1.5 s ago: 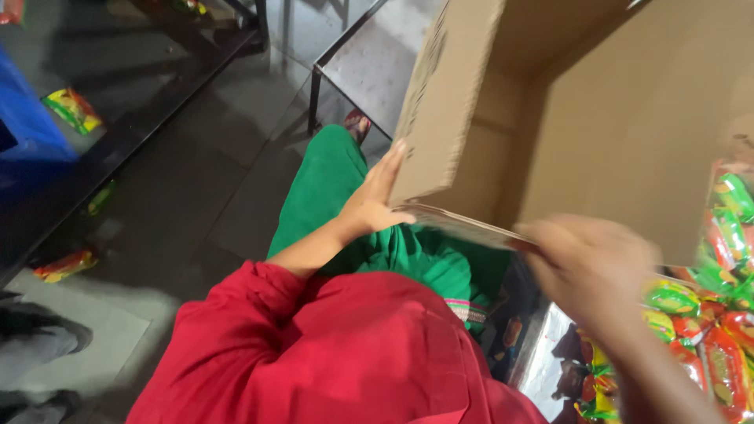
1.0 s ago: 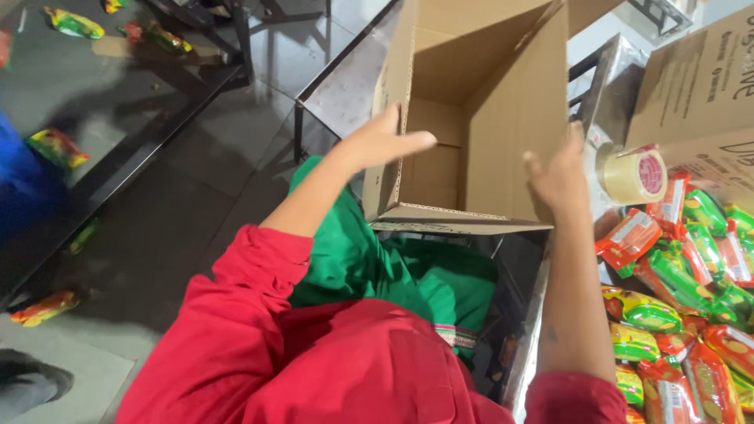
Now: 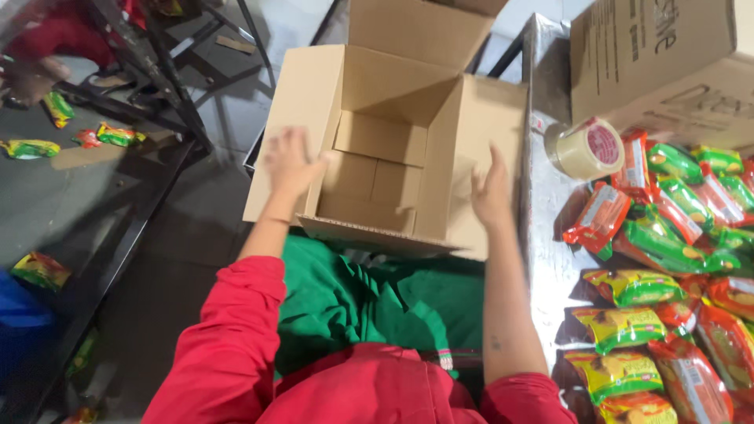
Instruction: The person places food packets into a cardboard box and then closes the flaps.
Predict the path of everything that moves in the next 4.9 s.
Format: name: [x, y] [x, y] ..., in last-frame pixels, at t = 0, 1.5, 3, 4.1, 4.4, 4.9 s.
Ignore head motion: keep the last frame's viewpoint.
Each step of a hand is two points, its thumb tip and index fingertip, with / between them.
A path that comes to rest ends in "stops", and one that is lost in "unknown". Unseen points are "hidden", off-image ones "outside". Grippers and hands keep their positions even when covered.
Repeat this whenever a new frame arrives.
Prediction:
open cardboard box: [386, 153] [417, 121] stops
bunch of green-yellow biscuit packets: [622, 351] [650, 356] [479, 84] [348, 168] stops
left hand: [323, 159]/[301, 130] [570, 321]/[638, 324] [432, 80]/[452, 35] [546, 191]/[564, 170] [591, 374]/[643, 376] [532, 379]/[603, 397]
right hand: [478, 172]/[504, 143] [577, 371]/[638, 376] [466, 127]/[517, 62] [554, 300]/[588, 293] outside outside

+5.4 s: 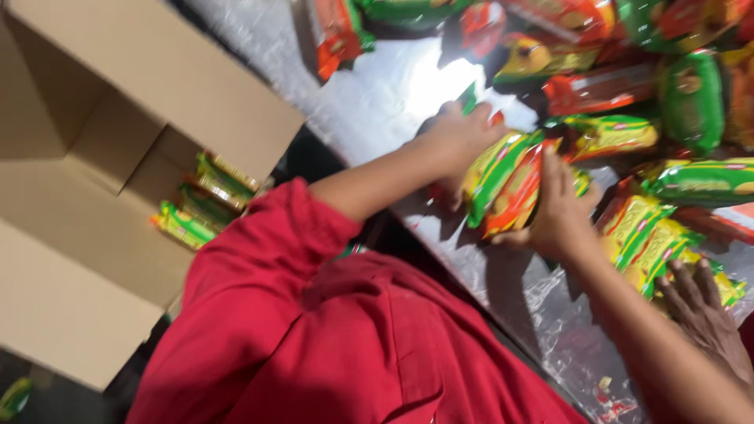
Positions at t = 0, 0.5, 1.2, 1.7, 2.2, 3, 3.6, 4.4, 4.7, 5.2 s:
bunch of orange and green biscuit packets: [512, 177] [494, 160] [87, 80] [53, 201] [142, 235] [122, 213] stops
bunch of green-yellow biscuit packets: hidden hidden hidden hidden hidden [589, 302] [502, 236] [392, 203] [75, 204] outside
left hand: [445, 207]/[503, 134] [438, 207]/[477, 121] [63, 175]/outside [45, 244]/outside [121, 261]/[108, 246] [532, 267]/[581, 216] [454, 250]/[511, 192] [382, 197]/[403, 157] [62, 200]/[21, 208] outside
right hand: [495, 245]/[552, 150] [493, 224]/[521, 137] [174, 158]/[70, 101] [102, 221]/[23, 208] [132, 271]/[86, 244] [631, 322]/[669, 320] [488, 292]/[554, 227] [420, 247]/[448, 186] [217, 192]/[174, 142] [23, 237]/outside

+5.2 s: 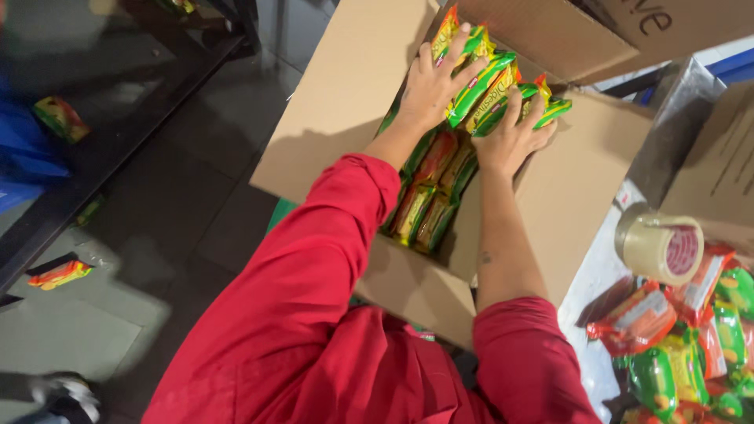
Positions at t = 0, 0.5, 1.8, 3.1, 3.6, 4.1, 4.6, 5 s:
bunch of green-yellow biscuit packets: [492, 85] [436, 115] [445, 70] stops
bunch of green, yellow and orange biscuit packets: hidden hidden outside outside outside outside outside [703, 389]
left hand: [441, 86]/[483, 61] [407, 115]/[433, 76] outside outside outside outside outside [634, 357]/[728, 391]
right hand: [472, 133]/[510, 95] [440, 146]/[465, 97] outside outside outside outside outside [554, 374]/outside

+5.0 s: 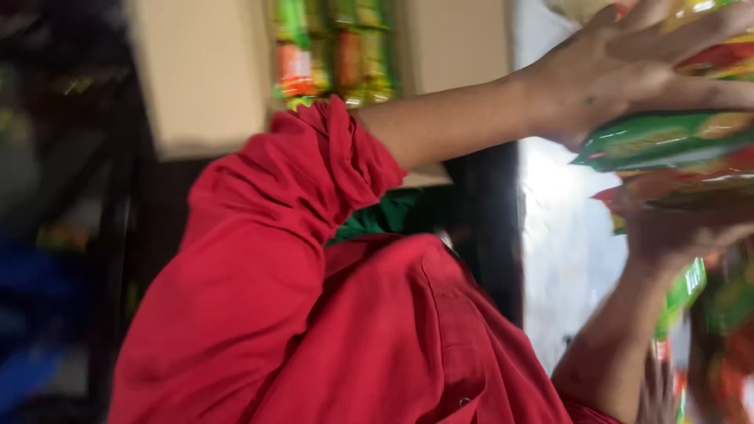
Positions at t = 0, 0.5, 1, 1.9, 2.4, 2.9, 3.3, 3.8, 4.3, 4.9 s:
bunch of green, yellow and orange biscuit packets: [672, 130] outside [295, 118] [308, 152] [312, 156] [285, 55] [283, 85] stops
bunch of green, orange and yellow biscuit packets: hidden hidden hidden hidden hidden hidden [632, 389] [587, 342] [627, 281] [644, 306]
left hand: [617, 134]/[726, 98] [142, 23]/outside [215, 125]/[215, 57] [240, 109]/[233, 105] [236, 114]/[240, 111] outside/[272, 1] [554, 135]/[608, 107] [640, 295]/[656, 303] [622, 203]/[640, 204] [574, 287]/[697, 258]
right hand: [586, 195]/[744, 194] [204, 13]/outside [259, 121]/[243, 47] [271, 149]/[270, 82] [272, 152]/[268, 90] [327, 55]/outside outside/[710, 403] [542, 387]/[593, 367] [574, 291]/[619, 273] [572, 355]/[695, 363]

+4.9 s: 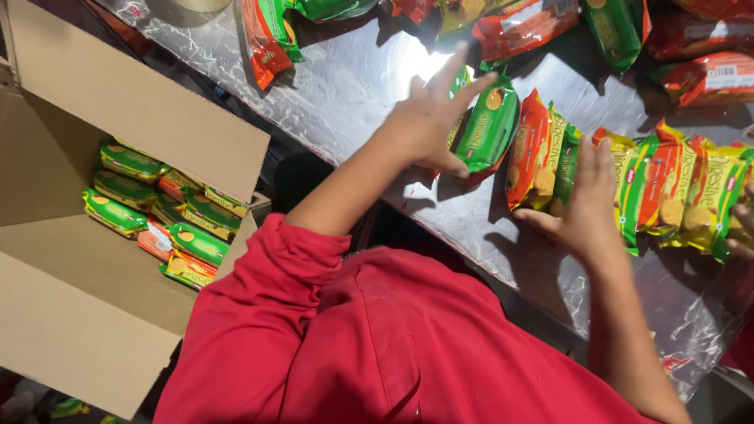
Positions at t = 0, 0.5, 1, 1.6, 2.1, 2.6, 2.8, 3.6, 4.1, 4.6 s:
bunch of green, orange and yellow biscuit packets: [512, 135] [474, 111] [446, 100] outside [51, 265] [145, 272] [136, 272] [110, 258] stops
bunch of orange, yellow and green biscuit packets: hidden hidden hidden hidden hidden hidden hidden [373, 286] [494, 273] [460, 241]
left hand: [461, 174]/[499, 69] [424, 185]/[467, 75] [412, 145]/[432, 68] outside [67, 316]/[19, 296] [139, 309]/[99, 279] [140, 314]/[89, 286] [36, 266]/[10, 240] [386, 184]/[405, 130] [407, 230]/[400, 160]
right hand: [521, 212]/[595, 129] [488, 181]/[532, 77] [468, 153]/[494, 59] [76, 240]/outside [81, 283]/[4, 269] [150, 294]/[97, 260] [147, 292]/[105, 256] [218, 232]/[169, 204] [576, 264]/[617, 256] [483, 253]/[541, 220]

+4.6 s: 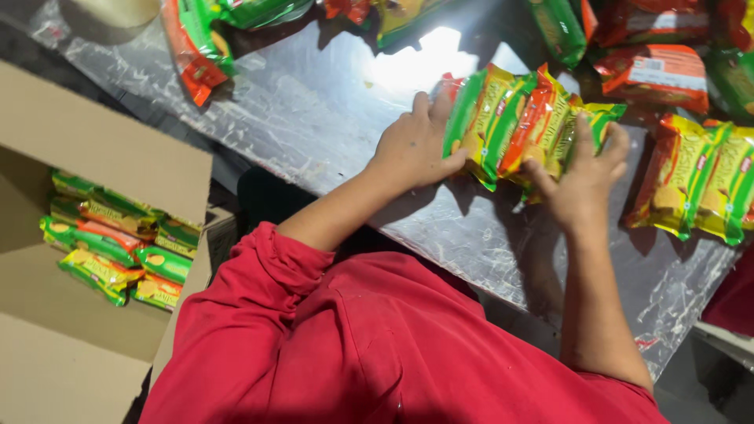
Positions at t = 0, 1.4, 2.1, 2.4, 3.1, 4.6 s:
bunch of orange, yellow and green biscuit packets: [524, 124] [402, 53] outside [29, 244] [99, 225] [94, 226]
left hand: [455, 148]/[446, 75] [385, 134]/[372, 38] outside [25, 356]/outside [75, 329]/[9, 310] [461, 192]/[505, 90]
right hand: [529, 165]/[582, 119] [430, 118]/[442, 26] [34, 294]/outside [37, 337]/outside [82, 293]/[5, 280] [547, 163]/[595, 116]

